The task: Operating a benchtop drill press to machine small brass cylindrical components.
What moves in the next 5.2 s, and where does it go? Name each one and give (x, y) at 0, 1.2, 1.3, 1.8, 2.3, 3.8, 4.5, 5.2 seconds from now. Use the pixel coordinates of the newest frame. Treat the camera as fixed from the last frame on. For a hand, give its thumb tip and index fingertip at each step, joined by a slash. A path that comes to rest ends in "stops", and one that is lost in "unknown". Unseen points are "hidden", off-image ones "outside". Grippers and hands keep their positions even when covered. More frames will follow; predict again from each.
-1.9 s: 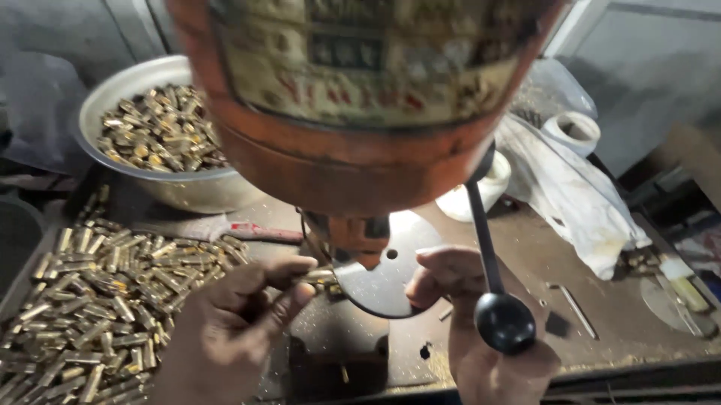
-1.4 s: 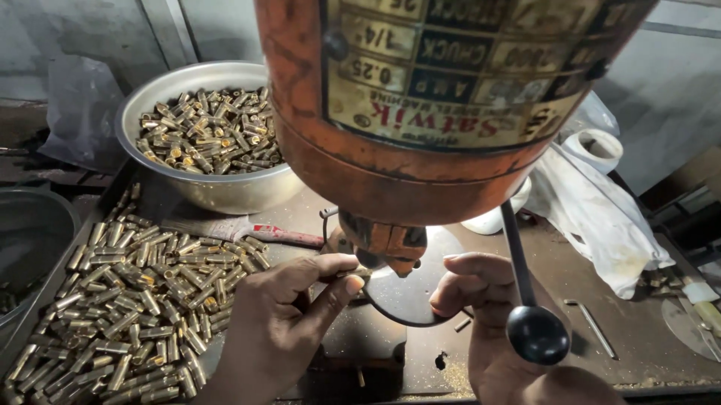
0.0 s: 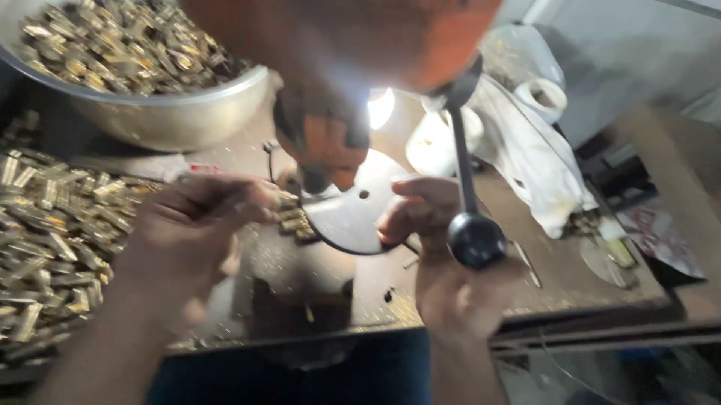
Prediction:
drill press feed lever with black ball knob: (475, 233) (506, 227) (503, 228) (497, 235) (509, 236) (454, 240) (499, 234) (512, 234)
small brass cylinder: hidden hidden hidden (228, 259) (322, 210) (308, 212) hidden hidden
left hand: (252, 200)/(255, 197) (190, 285)/(168, 292) (202, 286)/(178, 289) (231, 271)/(234, 234) (312, 225)/(312, 204) (299, 225)/(302, 198) (157, 274)/(148, 253) (194, 269)/(176, 258)
right hand: (525, 277)/(412, 203) (559, 269)/(435, 202) (556, 272)/(432, 202) (554, 275)/(435, 206) (594, 283)/(433, 196) (470, 240)/(419, 194) (573, 284)/(425, 193) (592, 283)/(445, 197)

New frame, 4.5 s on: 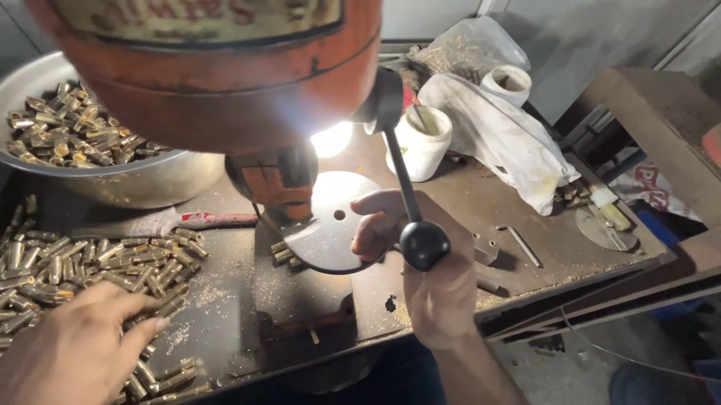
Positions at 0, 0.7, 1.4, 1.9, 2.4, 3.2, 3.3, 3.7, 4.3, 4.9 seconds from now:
drill press feed lever with black ball knob: (422, 239) (435, 236) (431, 241) (411, 246) (388, 232) (436, 239) (437, 240) (438, 245) (441, 245) (428, 250)
left hand: (162, 323)/(152, 305) (193, 312)/(178, 304) (271, 255)/(269, 233) (276, 252)/(271, 233) (279, 252)/(273, 233) (197, 255)/(206, 244) (191, 256)/(206, 251) (234, 240)/(230, 236) (277, 259)/(274, 233) (279, 252)/(272, 237)
right hand: (470, 276)/(366, 210) (486, 271)/(383, 211) (500, 285)/(377, 212) (415, 239)/(376, 206) (385, 241)/(376, 204) (487, 269)/(387, 210) (489, 273)/(387, 207) (490, 275)/(388, 209) (486, 280)/(387, 218) (452, 265)/(384, 208)

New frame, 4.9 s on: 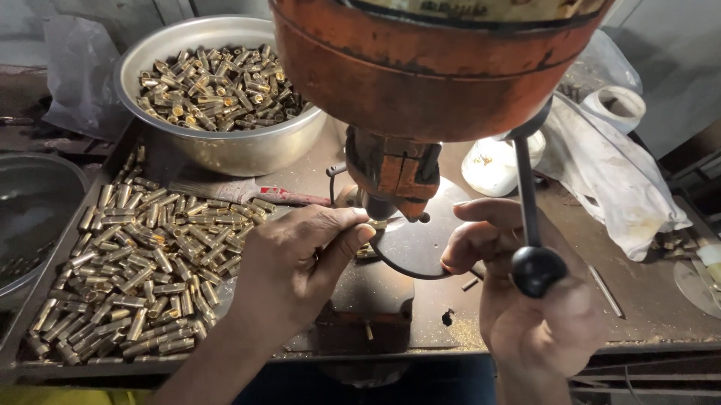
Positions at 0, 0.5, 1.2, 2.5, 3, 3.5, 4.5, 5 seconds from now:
drill press feed lever with black ball knob: (537, 264) (499, 251) (551, 255) (550, 261) (550, 266) (495, 248) (543, 257) (542, 263)
small brass cylinder: hidden hidden hidden (330, 239) (371, 223) (373, 226) hidden hidden
left hand: (368, 234)/(361, 218) (367, 236)/(361, 221) (275, 192)/(277, 203) (329, 240)/(316, 228) (367, 233)/(360, 215) (365, 235)/(360, 218) (272, 240)/(273, 224) (269, 252)/(268, 238)
right hand: (584, 289)/(480, 211) (502, 252)/(477, 217) (620, 298)/(484, 211) (621, 300)/(479, 219) (621, 310)/(477, 213) (498, 257)/(478, 217) (611, 296)/(477, 219) (615, 305)/(477, 220)

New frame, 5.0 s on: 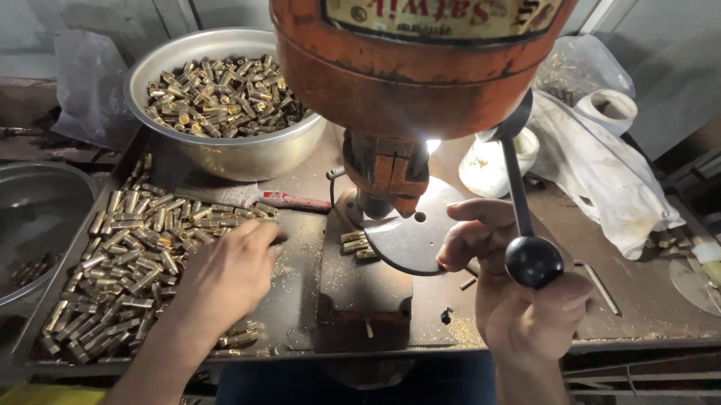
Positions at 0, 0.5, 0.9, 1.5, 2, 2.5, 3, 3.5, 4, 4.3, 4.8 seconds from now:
drill press feed lever with black ball knob: (532, 255) (536, 260) (505, 258) (497, 255) (535, 254) (534, 255) (542, 262) (536, 262) (497, 256) (492, 251) (537, 264)
small brass cylinder: hidden hidden hidden hidden hidden hidden (316, 227) (368, 224) (372, 226) (371, 226) (366, 224)
left hand: (276, 251)/(275, 238) (357, 236)/(357, 218) (364, 235)/(358, 217) (366, 237)/(360, 219) (255, 192)/(269, 204) (261, 225)/(273, 224) (306, 219)/(307, 220) (362, 237)/(359, 218) stops
right hand: (595, 290)/(472, 218) (596, 288)/(473, 221) (522, 265)/(467, 223) (513, 262)/(474, 217) (595, 286)/(474, 212) (593, 289)/(475, 213) (602, 293)/(476, 218) (605, 301)/(463, 214) (505, 258)/(467, 215) (491, 252)/(466, 216) (590, 301)/(465, 227)

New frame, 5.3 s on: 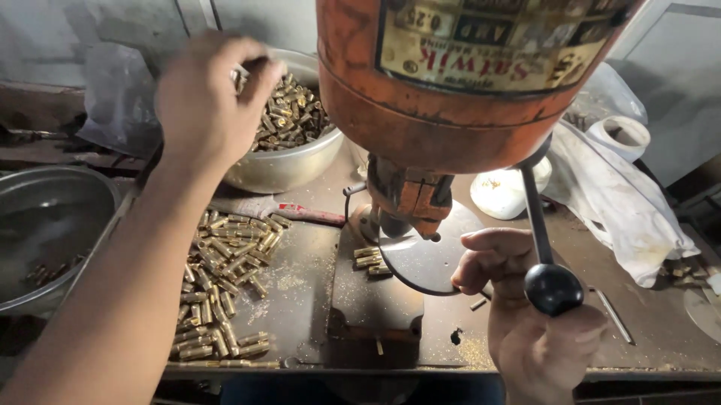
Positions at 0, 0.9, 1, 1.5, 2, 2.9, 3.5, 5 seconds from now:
drill press feed lever with black ball knob: (551, 282) (550, 284) (551, 285) (553, 286) (557, 293) (554, 287) (542, 289) (519, 292)
left hand: (277, 74)/(264, 81) (267, 247)/(257, 190) (257, 268)/(246, 216) (219, 257)/(208, 221) (202, 257)/(178, 250) (299, 264)/(294, 240) (360, 260)/(356, 249) (365, 260)/(365, 240)
right hand: (609, 322)/(485, 245) (604, 323)/(486, 251) (603, 325)/(485, 252) (603, 324)/(485, 248) (604, 330)/(485, 254) (610, 324)/(481, 240) (624, 276)/(483, 200) (535, 280)/(469, 215)

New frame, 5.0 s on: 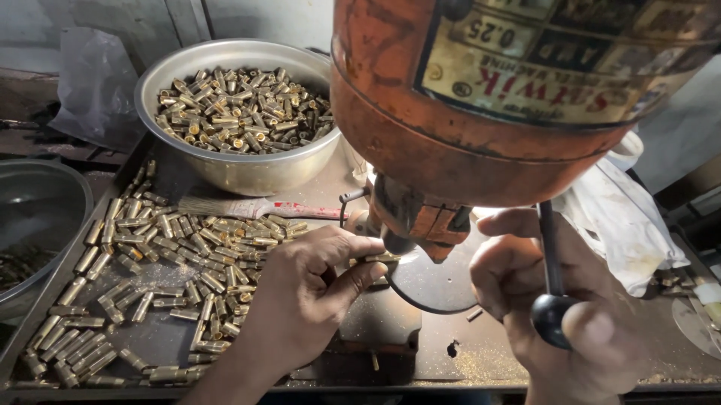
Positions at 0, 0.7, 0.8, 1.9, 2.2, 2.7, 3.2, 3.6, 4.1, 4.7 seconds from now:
drill press feed lever with black ball knob: (557, 312) (525, 295) (522, 292) (580, 311) (579, 316) (583, 320) (572, 316) (524, 297) (519, 292) (574, 310)
small brass cylinder: hidden hidden hidden hidden hidden (363, 245) (388, 254) (388, 258) (389, 258) hidden
left hand: (381, 270)/(380, 248) (383, 273)/(380, 251) (383, 273)/(379, 252) (321, 243)/(322, 233) (297, 262)/(307, 252) (351, 256)/(354, 244) (383, 265)/(379, 245) (384, 269)/(378, 250) (385, 270)/(381, 250) (328, 234)/(332, 223)
right hand: (591, 305)/(492, 224) (534, 302)/(507, 236) (529, 294)/(512, 230) (670, 316)/(500, 234) (667, 311)/(501, 235) (688, 358)/(495, 233) (656, 343)/(485, 237) (535, 314)/(491, 241) (532, 304)/(492, 240) (666, 336)/(494, 238)

